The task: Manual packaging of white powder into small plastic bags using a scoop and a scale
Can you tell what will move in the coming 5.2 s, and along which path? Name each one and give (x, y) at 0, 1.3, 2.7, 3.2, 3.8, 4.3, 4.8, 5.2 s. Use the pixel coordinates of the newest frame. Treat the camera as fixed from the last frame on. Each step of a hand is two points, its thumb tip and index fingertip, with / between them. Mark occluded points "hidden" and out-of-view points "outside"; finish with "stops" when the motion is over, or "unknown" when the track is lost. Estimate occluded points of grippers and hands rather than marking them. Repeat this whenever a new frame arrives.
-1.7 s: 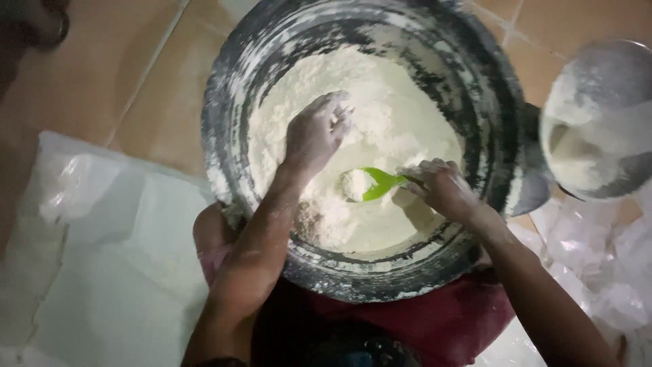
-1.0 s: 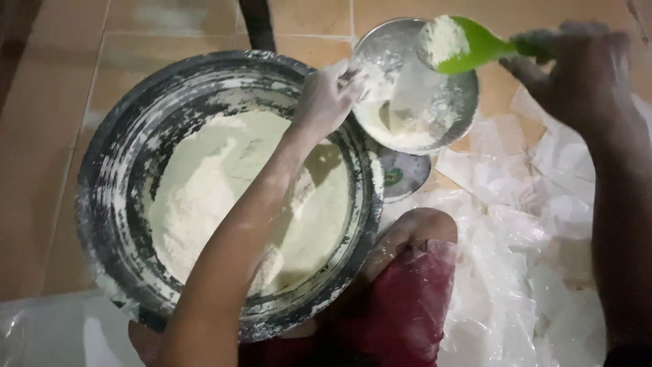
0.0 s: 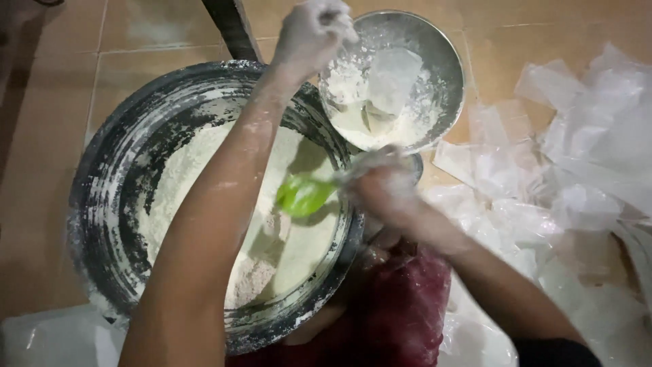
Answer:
small clear plastic bag: (390, 84) (235, 137) outside outside hidden hidden hidden hidden
left hand: (346, 32)/(351, 22) (209, 168)/(229, 145) outside outside (102, 360)/outside (323, 266)/(320, 243) (512, 259)/(515, 254) (524, 282)/(522, 273)
right hand: (377, 202)/(335, 172) (273, 108)/(293, 108) outside outside outside (492, 262)/(496, 259) (536, 292)/(547, 283) (562, 288)/(564, 288)

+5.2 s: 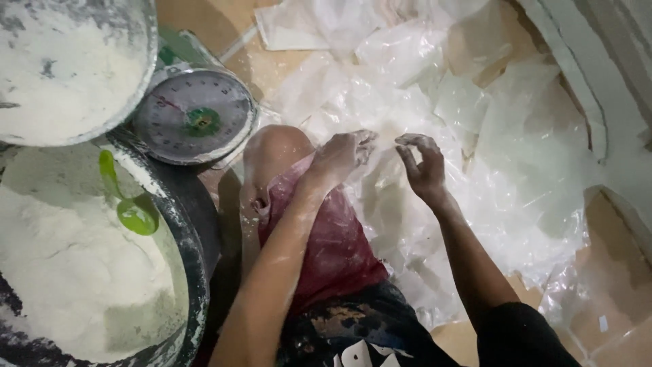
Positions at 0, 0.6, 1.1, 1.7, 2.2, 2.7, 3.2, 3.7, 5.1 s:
green plastic scoop: (124, 202) (124, 202) (124, 202) (193, 252) (159, 244) (144, 318) (67, 351) outside (115, 333)
small clear plastic bag: (381, 153) (147, 254) outside outside outside outside outside outside outside
left hand: (368, 161)/(365, 153) (91, 326)/(36, 319) outside outside outside outside outside outside outside
right hand: (395, 147)/(398, 145) (126, 304)/(126, 263) outside (116, 328)/(103, 297) (121, 310)/(120, 298) outside outside outside outside

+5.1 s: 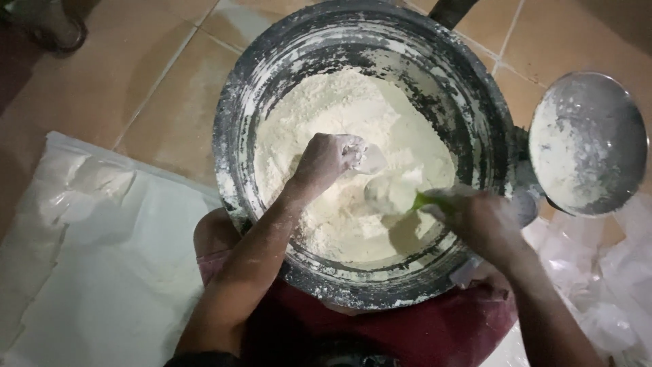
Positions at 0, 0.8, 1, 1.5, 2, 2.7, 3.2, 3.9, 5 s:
green plastic scoop: (410, 198) (368, 120) (401, 107) (382, 189) (382, 189) hidden hidden (393, 184) outside
small clear plastic bag: (369, 161) (352, 162) (348, 162) (363, 161) (406, 155) (617, 156) (586, 164) (610, 147) (610, 147)
left hand: (355, 155)/(362, 143) (350, 158)/(351, 157) (347, 154)/(348, 154) (359, 147)/(354, 147) (417, 145)/(405, 136) outside (635, 136)/(621, 119) (350, 125)/(348, 109) (614, 91)/(625, 78)
right hand: (425, 208)/(426, 202) (349, 147)/(357, 141) (367, 139)/(371, 154) (389, 186)/(391, 176) (454, 169)/(457, 169) outside outside (418, 184)/(419, 175) outside

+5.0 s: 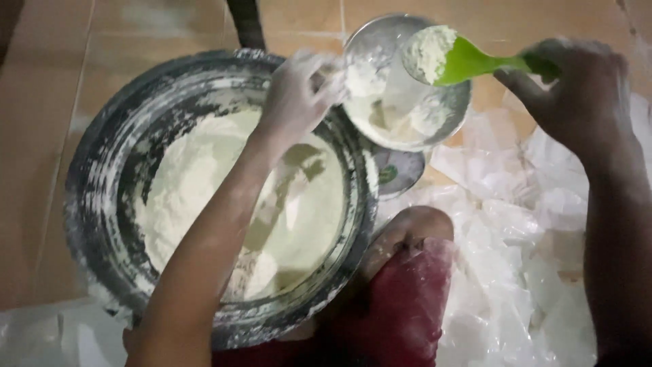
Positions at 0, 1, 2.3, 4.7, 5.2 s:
green plastic scoop: (471, 61) (421, 66) (325, 189) stops
small clear plastic bag: (399, 100) (396, 98) (359, 88) hidden hidden
left hand: (337, 85)/(338, 70) (390, 57)/(385, 57) (330, 47)/(333, 65) outside (451, 307)/(456, 282)
right hand: (506, 76)/(526, 61) (463, 32)/(467, 36) (389, 75)/(404, 73) outside (582, 309)/(584, 300)

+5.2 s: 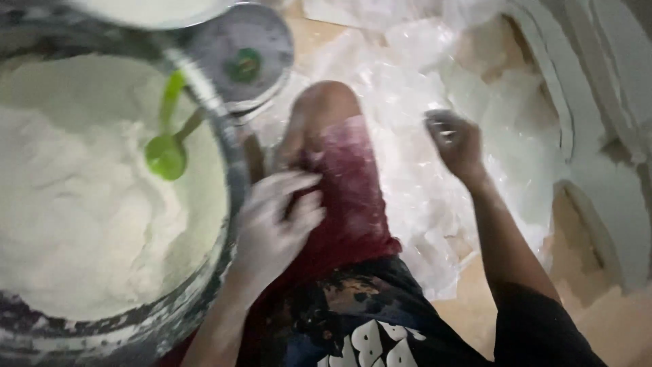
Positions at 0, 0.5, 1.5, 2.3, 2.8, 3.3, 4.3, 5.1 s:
green plastic scoop: (166, 138) (166, 138) (166, 138) (166, 138) (166, 138) (166, 138) (166, 138) (165, 201)
small clear plastic bag: hidden (396, 150) (310, 166) outside outside outside outside outside
left hand: (313, 211)/(305, 185) (398, 128)/(401, 117) (281, 172)/(286, 152) outside outside outside outside outside
right hand: (425, 131)/(424, 123) (396, 165)/(397, 145) (304, 112)/(309, 113) outside outside outside outside (157, 204)/(150, 180)

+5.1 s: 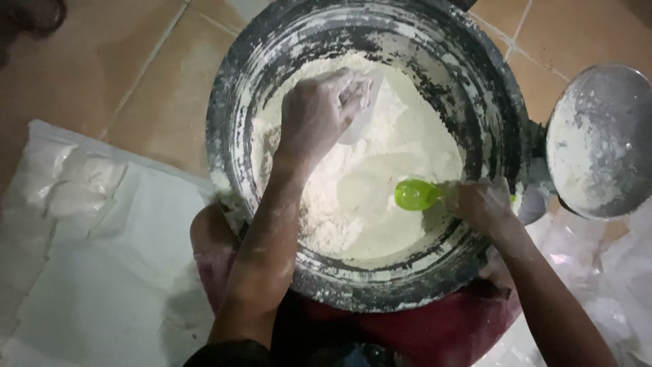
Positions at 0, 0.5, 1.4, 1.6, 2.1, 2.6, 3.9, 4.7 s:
green plastic scoop: (430, 195) (430, 160) (426, 159) (416, 167) (438, 175) (417, 114) (412, 157) (380, 104)
small clear plastic bag: (363, 107) (380, 152) (375, 150) (386, 159) (386, 155) hidden (357, 141) hidden
left hand: (360, 96)/(352, 83) (385, 145)/(377, 146) (386, 144)/(376, 139) (389, 148)/(385, 146) (386, 154)/(388, 154) (377, 143)/(376, 150) (355, 143)/(357, 137) (338, 127)/(343, 136)
right hand: (451, 201)/(463, 186) (441, 161)/(441, 159) (432, 162)/(429, 161) (419, 177)/(426, 167) (450, 184)/(451, 175) (370, 138)/(381, 152) (433, 169)/(435, 161) (355, 131)/(360, 138)

